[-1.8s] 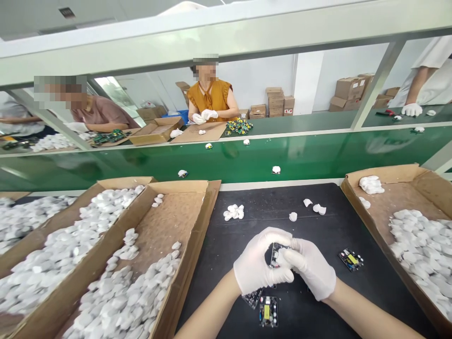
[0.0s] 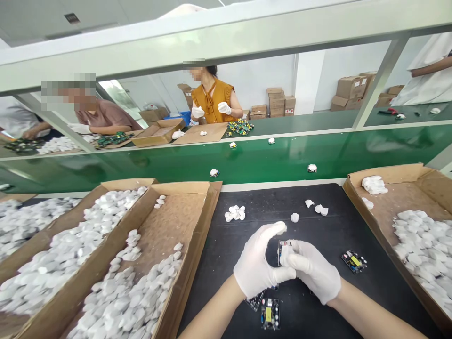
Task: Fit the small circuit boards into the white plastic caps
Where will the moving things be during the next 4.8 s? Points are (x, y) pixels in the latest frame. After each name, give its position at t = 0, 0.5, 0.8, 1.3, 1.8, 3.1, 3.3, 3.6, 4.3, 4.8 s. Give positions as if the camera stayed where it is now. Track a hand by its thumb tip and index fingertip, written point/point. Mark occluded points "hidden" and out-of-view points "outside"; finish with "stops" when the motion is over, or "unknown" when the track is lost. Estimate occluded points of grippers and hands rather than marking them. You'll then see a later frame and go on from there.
small black circuit board: (282, 251) (273, 263) (276, 261) (277, 268) (275, 266) (275, 270) (275, 266) (277, 262) (277, 263) (279, 257)
white plastic cap: (286, 255) (281, 256) (280, 254) (285, 265) (283, 263) (282, 266) (282, 260) (287, 257) stops
left hand: (298, 274)/(287, 231) (293, 265)/(294, 238) (296, 268)/(291, 234) (295, 273)/(301, 249) (294, 263)/(298, 246) (293, 267)/(300, 252) (290, 264)/(296, 244) (286, 254)/(295, 247) (287, 255)/(296, 248) (287, 257)/(291, 232)
right hand: (285, 257)/(294, 267) (286, 249)/(285, 266) (282, 252)/(288, 266) (283, 255)/(289, 275) (281, 260)/(290, 266) (279, 258)/(288, 274) (282, 253)/(286, 271) (276, 259)/(280, 263) (275, 259)/(280, 264) (289, 244)/(286, 253)

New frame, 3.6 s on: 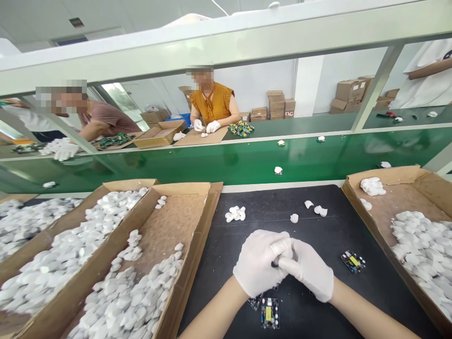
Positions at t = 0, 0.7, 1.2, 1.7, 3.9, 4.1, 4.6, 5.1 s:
small black circuit board: (277, 261) (277, 262) (279, 256) (275, 261) (302, 182) stops
white plastic cap: (286, 255) (286, 253) (285, 252) (285, 260) (301, 180) stops
white plastic cap: hidden hidden hidden hidden (229, 213) (232, 215) (236, 216) (239, 218)
left hand: (285, 253)/(294, 246) (286, 254)/(295, 247) (287, 257)/(291, 231) (291, 262)/(296, 242) (244, 212)/(232, 215) (244, 211)/(235, 213) (247, 212)/(235, 214) (249, 211)/(245, 208)
right hand: (275, 258)/(280, 262) (275, 258)/(280, 263) (288, 243)/(285, 253) (280, 254)/(288, 262) unknown

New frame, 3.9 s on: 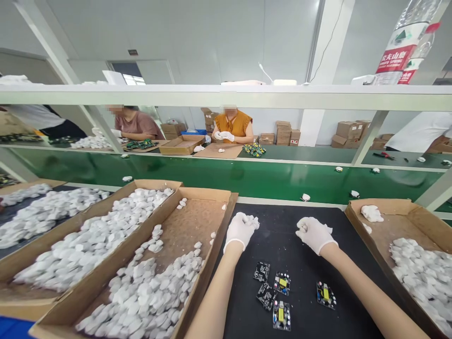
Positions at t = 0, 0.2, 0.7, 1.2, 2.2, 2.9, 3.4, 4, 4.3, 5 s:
small black circuit board: (282, 283) (282, 283) (282, 283) (282, 283) (282, 283) (282, 283) (280, 249) (284, 244) (289, 240) (293, 244)
white plastic cap: (247, 220) (251, 222) (255, 223) (258, 224) (287, 240) (301, 239) (297, 237) (294, 243) (301, 238) (302, 242)
left hand: (259, 221)/(250, 222) (262, 219)/(253, 220) (264, 220)/(253, 221) (268, 218)/(263, 216) (287, 236)/(286, 234) (286, 291)/(295, 268) (282, 257)/(286, 244) (290, 246)/(289, 236) (292, 248)/(291, 229) (292, 247)/(296, 234)

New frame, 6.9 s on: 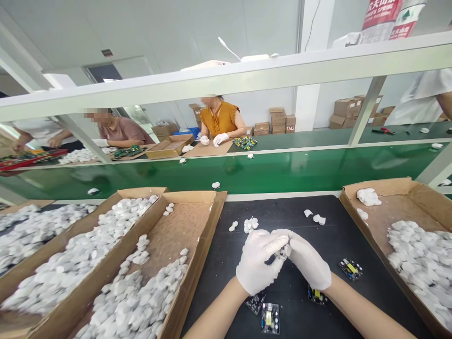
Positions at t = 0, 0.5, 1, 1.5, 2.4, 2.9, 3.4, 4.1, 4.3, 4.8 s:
small black circuit board: (282, 251) (281, 252) (280, 249) (276, 249) (276, 256) (276, 246) (270, 249) (272, 256) stops
white plastic cap: (287, 250) (286, 250) (284, 248) (282, 248) (282, 254) (281, 247) (274, 250) (279, 254) (278, 256) (274, 265)
left hand: (281, 250)/(289, 238) (283, 253)/(290, 239) (284, 253)/(286, 236) (285, 254)/(284, 233) (288, 262)/(287, 240) (288, 272)/(281, 233) (286, 261)/(275, 240) (287, 261)/(284, 242) (292, 271)/(287, 242) (274, 260)/(285, 260)
right hand: (284, 240)/(273, 231) (285, 242)/(275, 233) (285, 240)/(274, 233) (279, 251)/(269, 239) (276, 259)/(269, 250) (281, 245)/(277, 249) (284, 251)/(270, 246) (281, 248)/(279, 265) (274, 254)/(274, 264) (273, 264)/(274, 273)

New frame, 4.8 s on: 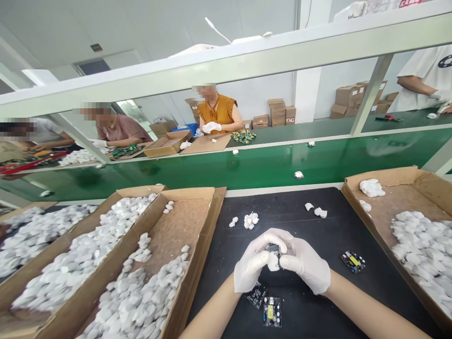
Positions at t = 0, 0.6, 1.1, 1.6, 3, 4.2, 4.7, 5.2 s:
small black circuit board: (274, 252) (271, 249) (271, 246) (274, 250) (270, 251) (273, 225) (286, 202) (296, 185)
white plastic cap: (273, 262) (273, 261) (272, 251) (274, 254) (276, 249) (273, 223) (286, 199) (296, 182)
left hand: (273, 258)/(285, 256) (275, 249)/(282, 251) (277, 246)/(285, 240) (289, 266)/(286, 231) (286, 255)/(285, 235) (279, 243)/(270, 210) (255, 217)/(257, 218) unknown
right hand: (272, 261)/(274, 270) (274, 256)/(277, 263) (278, 247)/(275, 255) (274, 251)/(279, 263) (275, 243)/(272, 258) (274, 215)/(273, 224) (286, 177)/(294, 176) (308, 210)/(302, 205)

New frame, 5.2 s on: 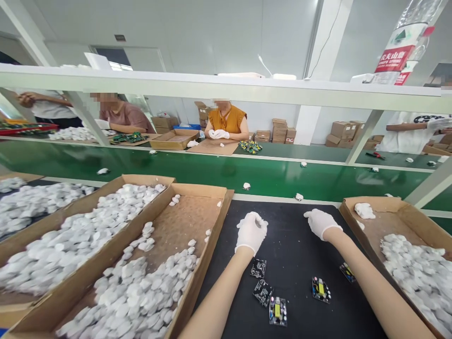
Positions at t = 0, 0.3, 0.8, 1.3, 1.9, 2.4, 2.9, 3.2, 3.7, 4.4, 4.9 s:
small black circuit board: (321, 289) (321, 289) (321, 289) (321, 289) (321, 289) (312, 286) (291, 268) (283, 246) (283, 244) (288, 244) (288, 248)
white plastic cap: hidden (260, 221) (278, 228) (285, 239) (300, 231) (303, 227) (305, 223) (301, 232) (294, 246) stops
right hand: (310, 223)/(304, 218) (296, 226)/(291, 221) (293, 233)/(288, 226) (287, 244)/(282, 243) (300, 224)/(296, 224) (304, 222)/(300, 221) (308, 222)/(307, 218) (301, 232)/(298, 226) (289, 252)/(286, 232) (294, 246)/(291, 249) (291, 244)/(293, 252)

